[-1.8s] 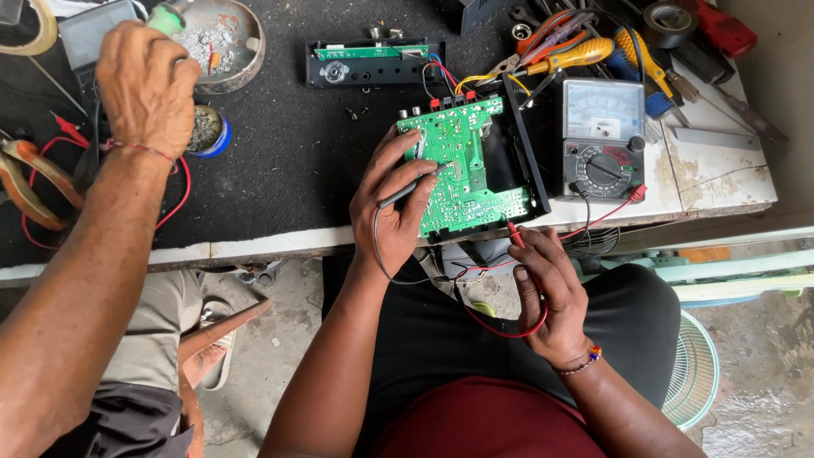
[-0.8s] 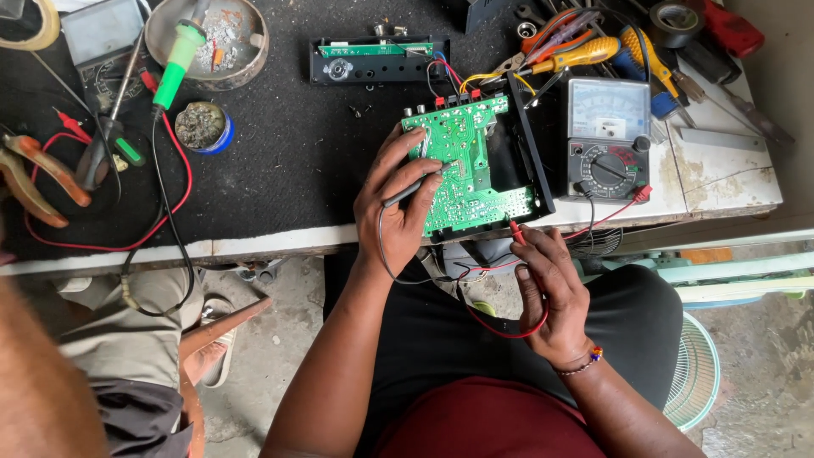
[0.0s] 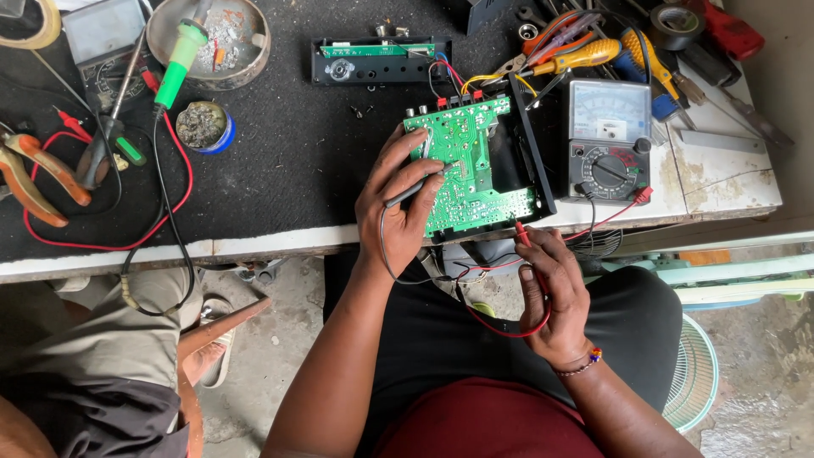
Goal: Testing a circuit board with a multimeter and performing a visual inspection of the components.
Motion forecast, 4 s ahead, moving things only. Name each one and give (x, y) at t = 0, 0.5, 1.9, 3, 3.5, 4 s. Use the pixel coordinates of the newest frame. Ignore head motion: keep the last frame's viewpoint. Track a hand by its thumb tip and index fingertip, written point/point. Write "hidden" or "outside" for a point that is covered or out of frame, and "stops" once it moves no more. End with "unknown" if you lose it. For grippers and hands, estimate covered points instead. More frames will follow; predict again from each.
red multimeter probe: (529, 252) (529, 252) (534, 253) (534, 250) (531, 254) (550, 273)
right hand: (526, 267)/(519, 247) (526, 267)/(520, 247) (530, 267)/(524, 248) (529, 264)/(523, 245) (529, 272)/(522, 254) (527, 271)/(534, 258)

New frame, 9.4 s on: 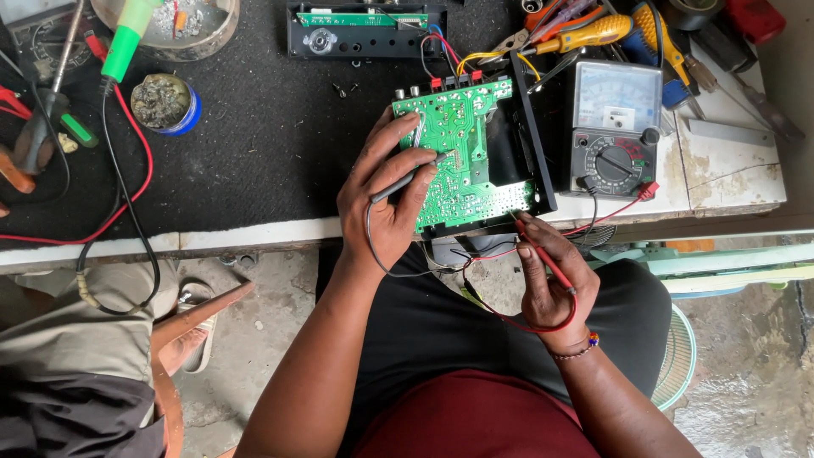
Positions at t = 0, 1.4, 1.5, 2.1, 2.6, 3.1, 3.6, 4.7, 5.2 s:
black multimeter probe: (401, 182) (400, 183) (399, 184) (399, 183) (398, 183) (401, 183) (387, 183) (379, 189) (391, 190)
left hand: (434, 165)/(434, 156) (437, 165)/(436, 154) (434, 166)/(435, 155) (434, 166)/(435, 155) (434, 167)/(435, 155) (435, 167)/(436, 156) (422, 170)/(425, 156) (413, 171)/(411, 164) (428, 172)/(423, 161)

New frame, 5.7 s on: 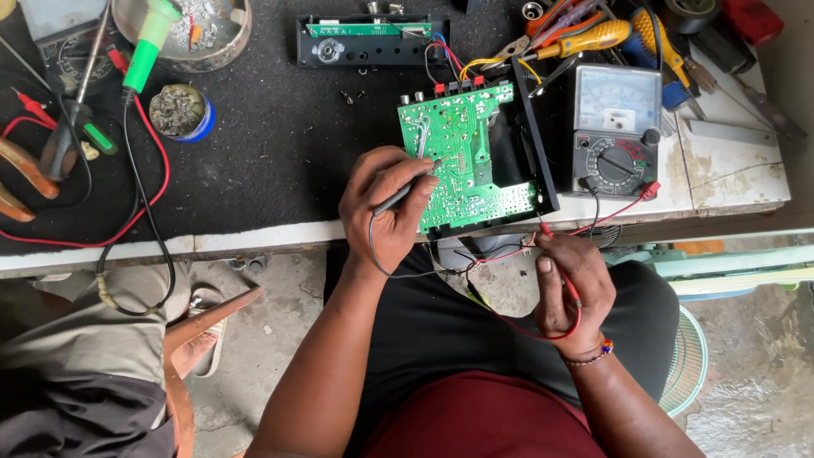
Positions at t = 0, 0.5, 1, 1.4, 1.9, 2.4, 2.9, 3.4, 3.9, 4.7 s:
right hand: (542, 259)/(539, 243) (541, 257)/(542, 226) stops

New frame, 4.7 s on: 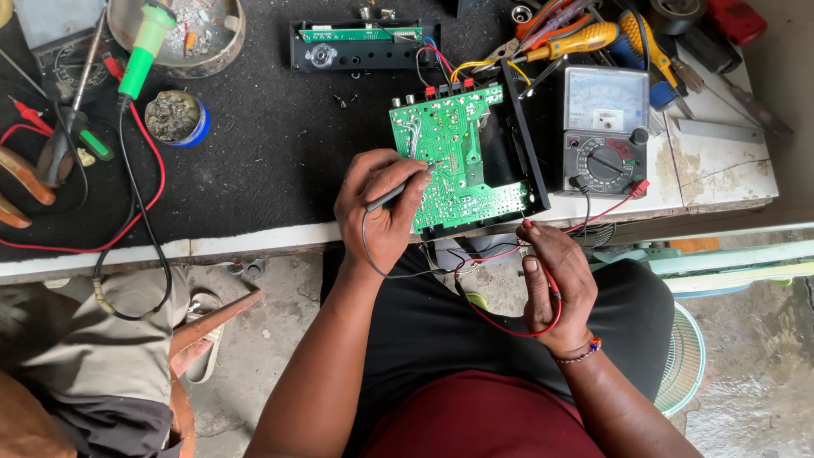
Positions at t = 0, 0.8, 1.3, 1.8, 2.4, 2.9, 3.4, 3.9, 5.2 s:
left hand: (431, 172)/(427, 165) (429, 172)/(425, 165) (428, 170)/(424, 163) (429, 172)/(425, 164) (429, 172)/(425, 165) (429, 171)/(425, 165) (428, 170)/(424, 164) (428, 170)/(424, 164) (407, 175)/(406, 167)
right hand: (528, 259)/(527, 230) (526, 257)/(525, 230) (528, 256)/(525, 230) (527, 256)/(524, 230) (527, 257)/(525, 230) (526, 258)/(518, 237) (526, 257)/(518, 237) (526, 257)/(519, 239) (497, 268)/(506, 247)

